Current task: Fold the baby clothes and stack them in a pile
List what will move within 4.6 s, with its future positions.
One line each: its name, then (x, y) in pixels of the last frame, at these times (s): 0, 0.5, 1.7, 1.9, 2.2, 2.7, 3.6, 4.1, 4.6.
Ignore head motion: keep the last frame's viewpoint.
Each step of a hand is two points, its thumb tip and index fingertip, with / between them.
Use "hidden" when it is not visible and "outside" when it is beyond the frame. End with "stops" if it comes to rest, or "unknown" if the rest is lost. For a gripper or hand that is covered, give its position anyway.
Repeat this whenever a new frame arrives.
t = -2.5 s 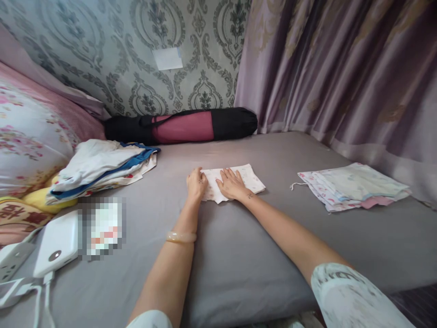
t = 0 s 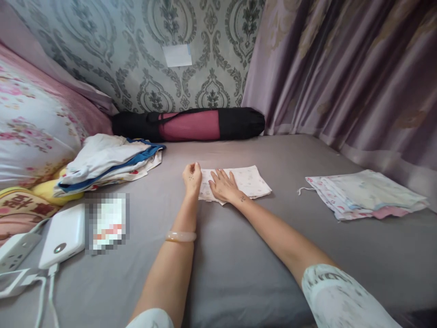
folded pale pink patterned baby garment: (232, 183) (233, 183) (232, 184) (232, 184) (232, 184) (232, 184) (229, 183) (230, 187) (247, 177)
left hand: (197, 163)/(199, 165) (203, 167)/(204, 166) (224, 182)/(222, 176) (224, 182)/(222, 176) (215, 175)/(210, 169) (215, 178)/(210, 173) (204, 179)/(200, 181) unknown
right hand: (211, 181)/(212, 172) (223, 174)/(222, 166) (240, 177)/(240, 169) (240, 176)/(240, 169) (245, 173)/(249, 165) (244, 174)/(249, 168) unknown

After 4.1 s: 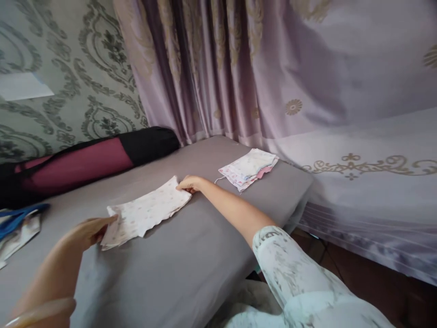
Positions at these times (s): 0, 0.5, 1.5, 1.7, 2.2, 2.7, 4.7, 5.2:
folded pale pink patterned baby garment: (146, 211) (162, 193) (254, 156) (256, 155) (255, 158) (252, 158) (243, 162) (215, 170)
right hand: (179, 192)/(180, 191) (189, 178)/(189, 179) (258, 140)/(258, 144) (261, 141)/(261, 145) (260, 146)/(260, 150) (259, 154)/(260, 150) (240, 163)/(239, 159) unknown

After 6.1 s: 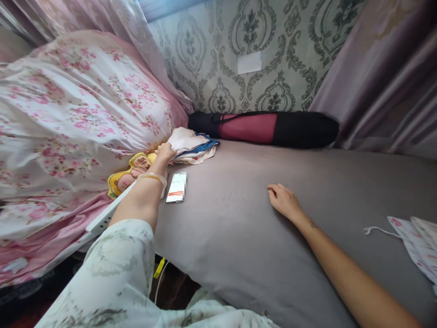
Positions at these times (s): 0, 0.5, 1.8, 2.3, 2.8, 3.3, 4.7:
white long-sleeved baby shirt: (183, 139) (184, 139) (200, 131) (238, 139) (283, 163) (293, 169) (299, 201)
left hand: (177, 151)/(173, 148) (181, 152)/(173, 152) (194, 110)/(196, 113) (235, 113)/(236, 109) (297, 143)/(300, 132) (270, 148)/(270, 140) (280, 179)/(275, 181)
right hand: (270, 190)/(266, 188) (271, 193)/(266, 190) (272, 194)/(266, 192) (273, 194)/(266, 192) (286, 175)/(285, 176) (336, 160)/(335, 164) unknown

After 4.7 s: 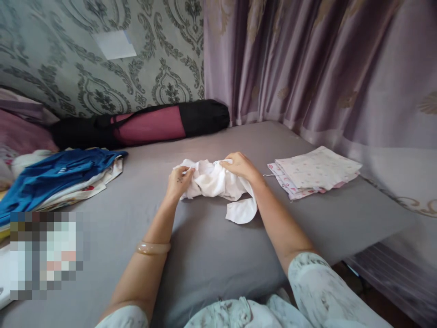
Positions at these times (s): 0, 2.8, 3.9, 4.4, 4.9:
white long-sleeved baby shirt: (215, 182) (192, 158) (176, 136) (183, 194) (206, 216)
left hand: (195, 170)/(194, 173) (130, 112)/(122, 117) (103, 94)/(108, 100) outside/(20, 100) (165, 171)/(165, 173)

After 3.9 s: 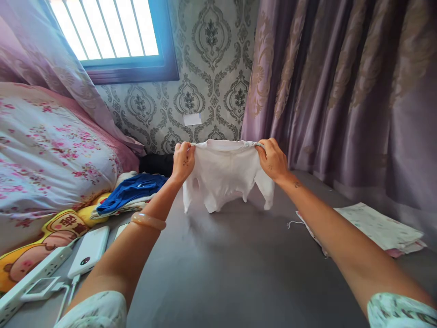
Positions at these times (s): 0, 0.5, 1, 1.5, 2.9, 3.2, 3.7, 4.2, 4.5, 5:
white long-sleeved baby shirt: (225, 173) (231, 206) (230, 252) (227, 241) (224, 230) (225, 226) (226, 222) stops
left hand: (193, 148)/(193, 150) (178, 150)/(179, 152) (203, 199)/(202, 201) (202, 196)/(202, 197) (210, 189)/(207, 188) (220, 189)/(220, 186) (248, 199)/(249, 195) stops
right hand: (257, 146)/(256, 146) (267, 150)/(268, 153) (247, 198)/(248, 200) (242, 197)/(244, 198) (238, 186)/(237, 185) (262, 198)/(265, 201) (272, 212)/(267, 206) (291, 214)/(278, 209) (285, 206)/(288, 210) (292, 202)/(294, 201)

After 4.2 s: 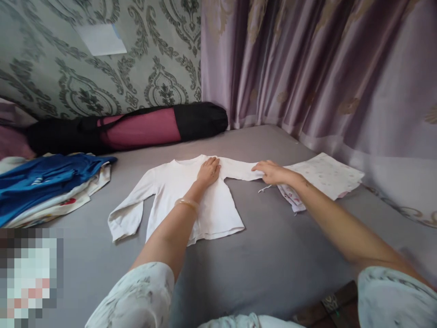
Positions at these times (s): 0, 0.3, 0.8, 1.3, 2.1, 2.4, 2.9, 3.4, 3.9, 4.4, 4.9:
left hand: (219, 166)/(219, 160) (219, 167)/(219, 160) (220, 167)/(220, 160) (222, 167)/(220, 160) (222, 168)/(219, 160) (220, 165)/(215, 158) (142, 192)/(139, 185) (123, 219)/(112, 231) (97, 210)/(106, 203) (84, 218)/(95, 207) unknown
right hand: (264, 176)/(251, 173) (258, 168)/(261, 171) (265, 162)/(266, 161) (239, 163)/(235, 160) (241, 170)/(244, 163) (242, 170)/(247, 163) (193, 166)/(200, 158) (185, 168)/(186, 157) (155, 176)/(161, 167) stops

